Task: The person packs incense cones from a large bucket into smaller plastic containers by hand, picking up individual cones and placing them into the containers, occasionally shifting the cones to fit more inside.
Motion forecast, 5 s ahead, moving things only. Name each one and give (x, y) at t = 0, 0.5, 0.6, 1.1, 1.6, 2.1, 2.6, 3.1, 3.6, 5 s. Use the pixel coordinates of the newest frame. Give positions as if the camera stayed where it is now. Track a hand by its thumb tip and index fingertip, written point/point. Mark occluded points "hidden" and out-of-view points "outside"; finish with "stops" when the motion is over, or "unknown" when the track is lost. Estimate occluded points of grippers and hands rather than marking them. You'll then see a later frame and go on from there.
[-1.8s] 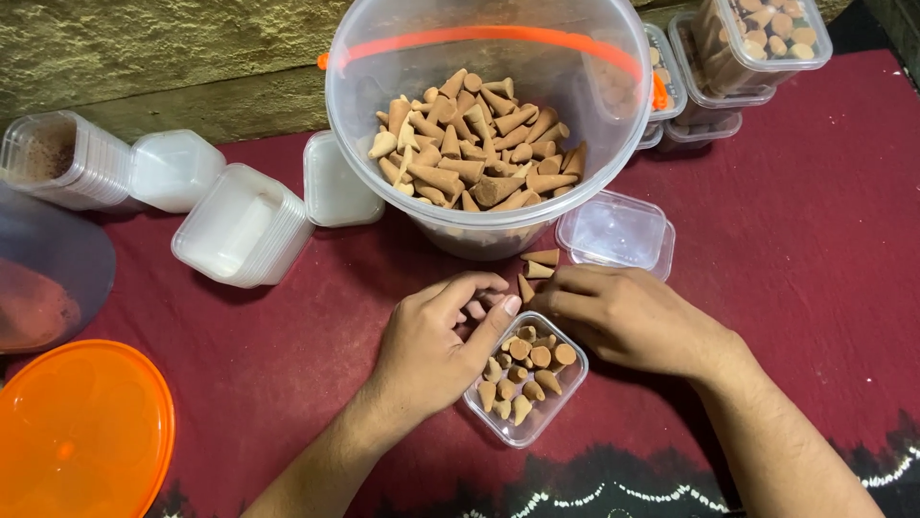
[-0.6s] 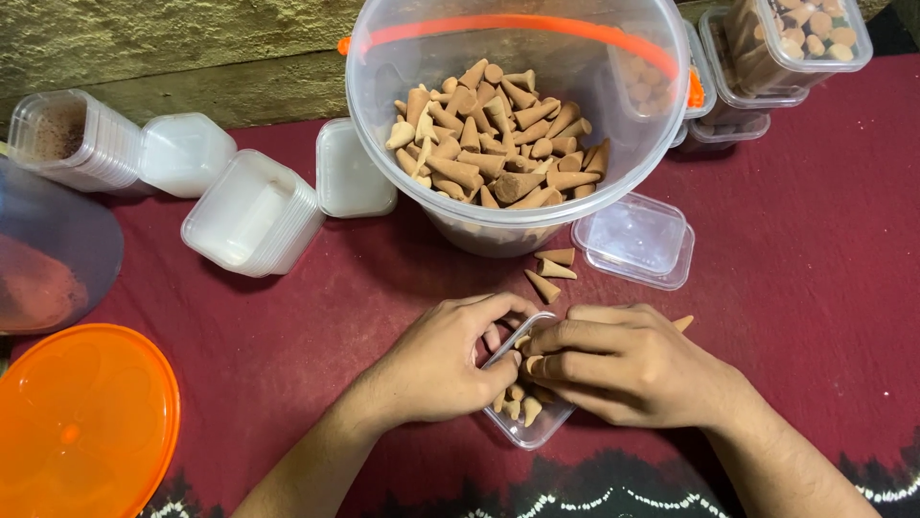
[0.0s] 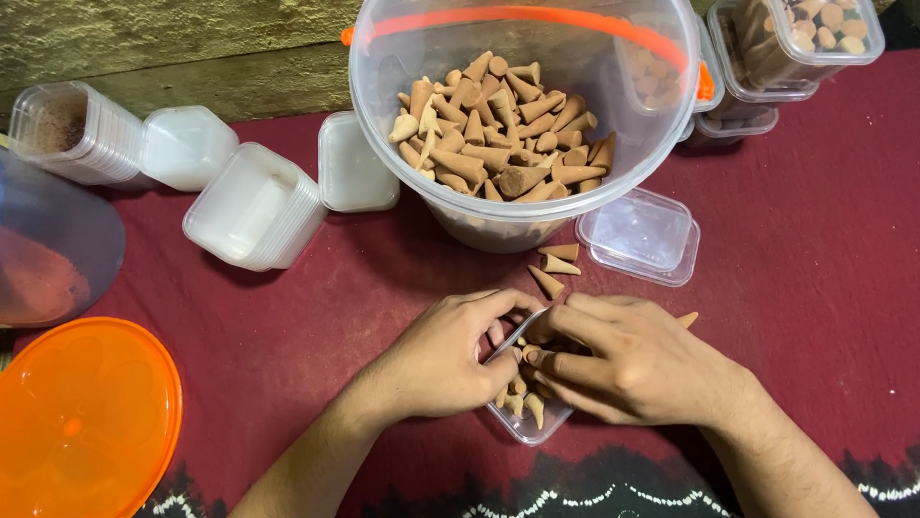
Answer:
pale incense cone: (559, 266) (559, 266) (559, 266) (560, 266) (582, 359) (533, 388) (521, 404) stops
left hand: (503, 359)/(541, 324) (517, 356)/(544, 324) (522, 348)/(542, 322) (516, 320)/(529, 301) (521, 327)/(536, 308) (524, 326)/(534, 311) (520, 328)/(533, 318) (517, 361)/(534, 318) (509, 422)/(543, 306) (509, 345)/(526, 322)
right hand: (552, 378)/(555, 368) (604, 293)/(586, 267) (585, 293)/(574, 261) (588, 276)/(567, 255) (592, 388)/(585, 365) (548, 408)/(547, 399) (540, 414)/(536, 413) (541, 428)/(560, 427) (545, 425)/(570, 425) (563, 301)/(554, 276)

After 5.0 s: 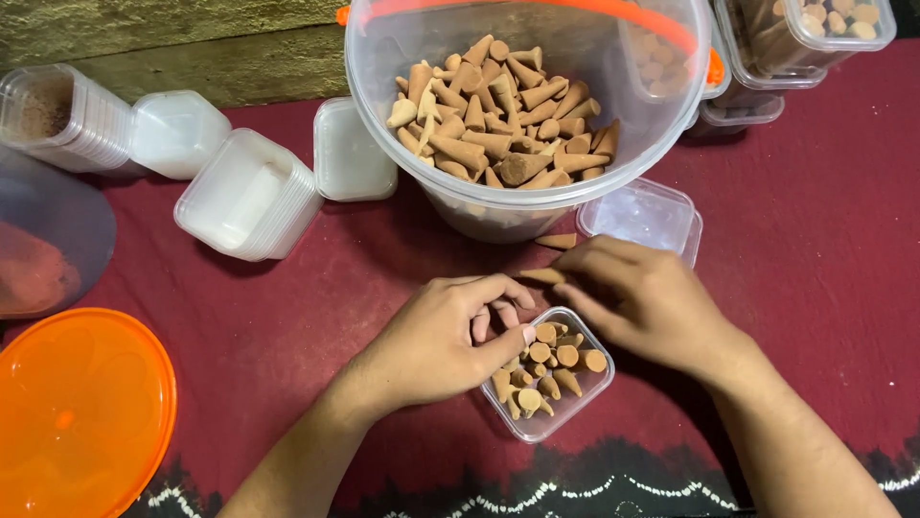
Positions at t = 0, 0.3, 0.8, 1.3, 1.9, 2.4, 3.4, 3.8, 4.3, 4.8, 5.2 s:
tan incense cone: (542, 275) (566, 353) (524, 394) (506, 392) (513, 399) stops
brown incense cone: (558, 242) (558, 242) (558, 242) (558, 242) (556, 242) (560, 278) hidden hidden hidden hidden hidden
orange-brown incense cone: (677, 312) (677, 312) (677, 312) (677, 312) (677, 312) (677, 312) (677, 312) (680, 311) (656, 311) (574, 390) (558, 391)
left hand: (515, 339)/(532, 315) (497, 396)/(524, 338) (490, 372)/(528, 333) (491, 362)/(530, 329) (488, 291)/(496, 285) (502, 296)/(503, 306) (497, 297)/(501, 303) (527, 350)/(518, 324) (518, 326)/(518, 325) stops
right hand: (570, 294)/(561, 269) (597, 357)/(587, 343) (551, 409)/(523, 395) (528, 412)/(506, 395) (570, 278)/(558, 245) (592, 298)/(590, 276) (573, 360)/(527, 348) (691, 341)/(643, 276) (675, 333)/(650, 308) (601, 412)/(596, 404) (584, 414)/(578, 405)

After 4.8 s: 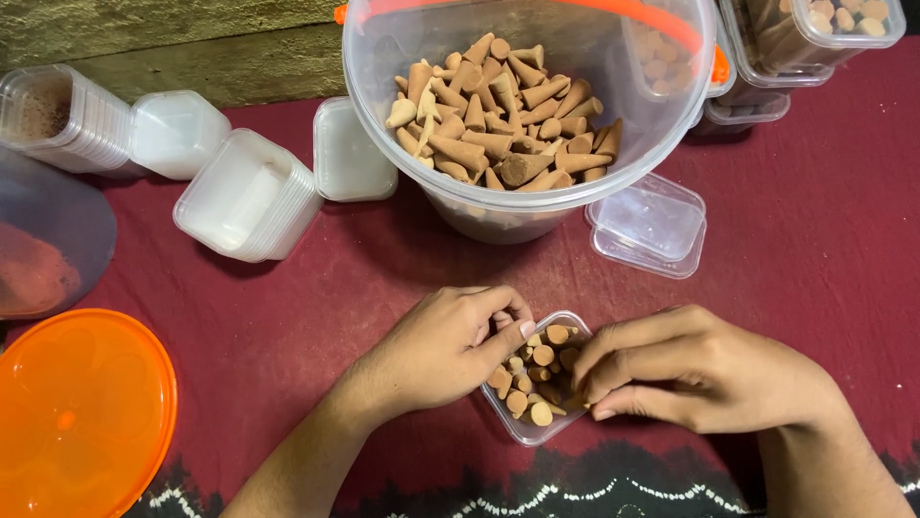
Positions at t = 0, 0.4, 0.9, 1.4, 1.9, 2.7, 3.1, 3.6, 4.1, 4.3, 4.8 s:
left hand: (520, 333)/(524, 334) (520, 333)/(524, 334) (521, 335)/(525, 336) (486, 279)/(482, 271) (481, 274)/(464, 269) (611, 124)/(575, 69) (571, 188)/(541, 146) (547, 189)/(529, 159) (544, 164)/(567, 115) (534, 147)/(571, 108) (578, 124)/(590, 102)
right hand: (605, 419)/(601, 411) (588, 421)/(582, 411) (597, 421)/(574, 409) (598, 266)/(588, 258) (571, 283)/(565, 259) (587, 268)/(584, 247) stops

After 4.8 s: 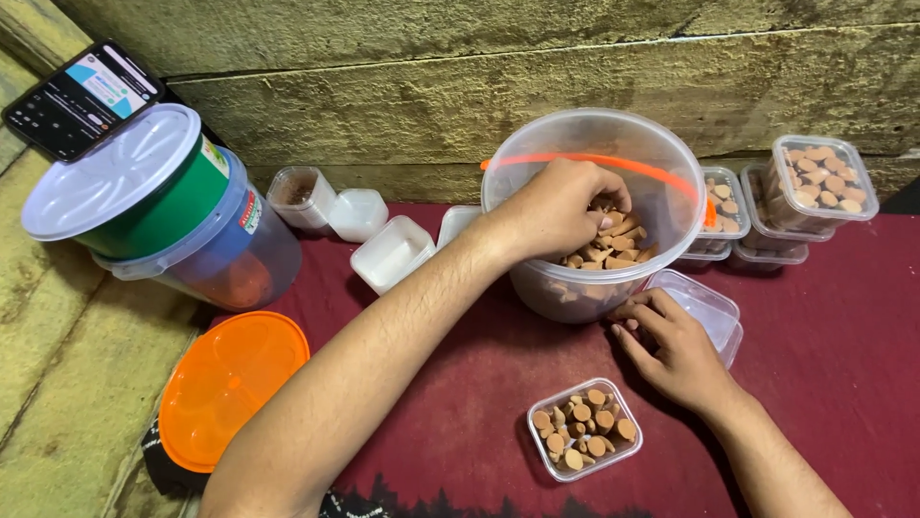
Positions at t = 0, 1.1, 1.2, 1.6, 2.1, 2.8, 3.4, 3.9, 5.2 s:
handful of incense cones: (607, 220) (546, 345) (553, 350) (572, 336) (570, 342) (566, 346) stops
small tan incense cone: hidden hidden hidden hidden (587, 349) (583, 379) (549, 392) hidden hidden
left hand: (610, 230)/(620, 218) (540, 350)/(554, 338) (550, 349)/(565, 337) (562, 346)/(577, 330) (563, 354)/(579, 324) (559, 352)/(581, 321) (560, 359)/(578, 326) stops
right hand: (615, 333)/(612, 321) (615, 335)/(611, 321) (614, 337)/(606, 323) (597, 353)/(588, 327) (591, 362)/(594, 345) (597, 397)/(593, 386) (567, 407)/(558, 400) (562, 413)/(547, 397) (593, 407)/(580, 397)

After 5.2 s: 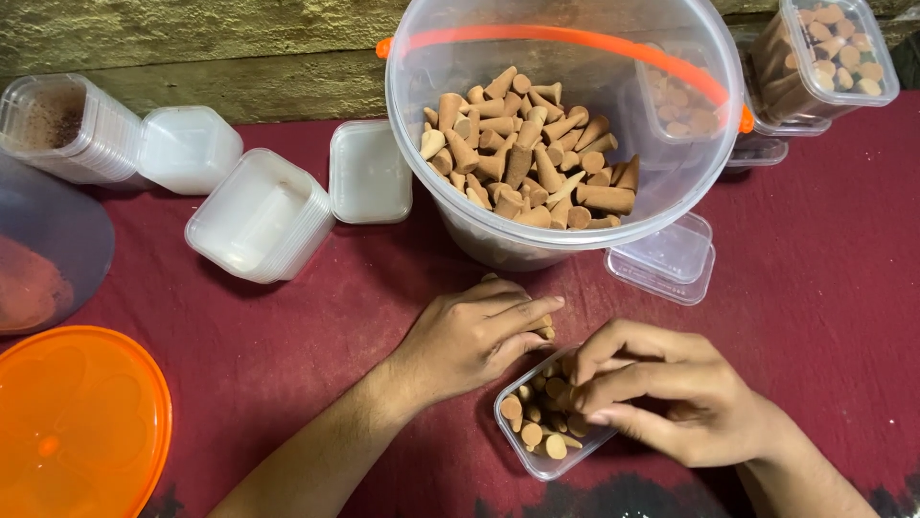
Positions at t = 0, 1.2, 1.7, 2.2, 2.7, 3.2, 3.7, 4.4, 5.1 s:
handful of incense cones: (543, 327) (544, 329) (544, 328) (545, 328) (543, 329) (523, 305) (531, 316) stops
thick tan incense cone: hidden hidden hidden hidden hidden hidden (550, 323) (588, 312) (642, 366)
left hand: (538, 339)/(558, 300) (536, 339)/(556, 300) (536, 339)/(559, 300) (539, 339)/(559, 300) (539, 344)/(556, 302) (532, 321)/(530, 291) (540, 333)/(534, 302) stops
right hand: (601, 418)/(585, 413) (560, 443)/(559, 438) (571, 440)/(561, 437) (567, 448)/(565, 441) (598, 392)/(603, 411) (586, 311)/(588, 301) (560, 330)/(553, 319) (613, 311)/(611, 306) (663, 358)/(639, 342)

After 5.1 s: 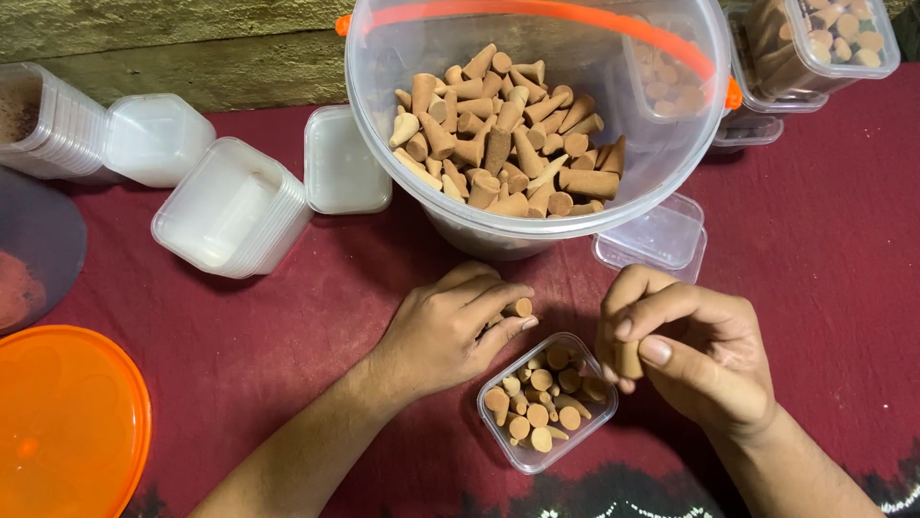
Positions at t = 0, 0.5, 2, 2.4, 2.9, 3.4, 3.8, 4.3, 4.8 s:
handful of incense cones: (520, 307) (520, 308) (522, 308) (522, 308) (511, 289) (505, 279) (509, 288) hidden hidden
thick tan incense cone: (627, 357) (571, 370) hidden hidden hidden hidden hidden hidden hidden
long tan incense cone: hidden hidden hidden hidden (527, 320) (519, 312) (574, 278) (744, 187) (752, 237)
left hand: (523, 318)/(525, 293) (521, 318)/(526, 295) (515, 321)/(525, 292) (514, 319)/(527, 293) (513, 297)/(521, 276) (512, 289)/(513, 262) (518, 302)/(522, 275) (516, 313)/(522, 286) (520, 317)/(528, 288)
right hand: (649, 348)/(624, 333) (587, 392)/(601, 373) (544, 414)/(527, 395) (534, 448)/(510, 403) (553, 306)/(549, 288) (534, 333)/(540, 311) (588, 296)/(578, 273) (784, 216)/(792, 187) (799, 260)/(865, 264)

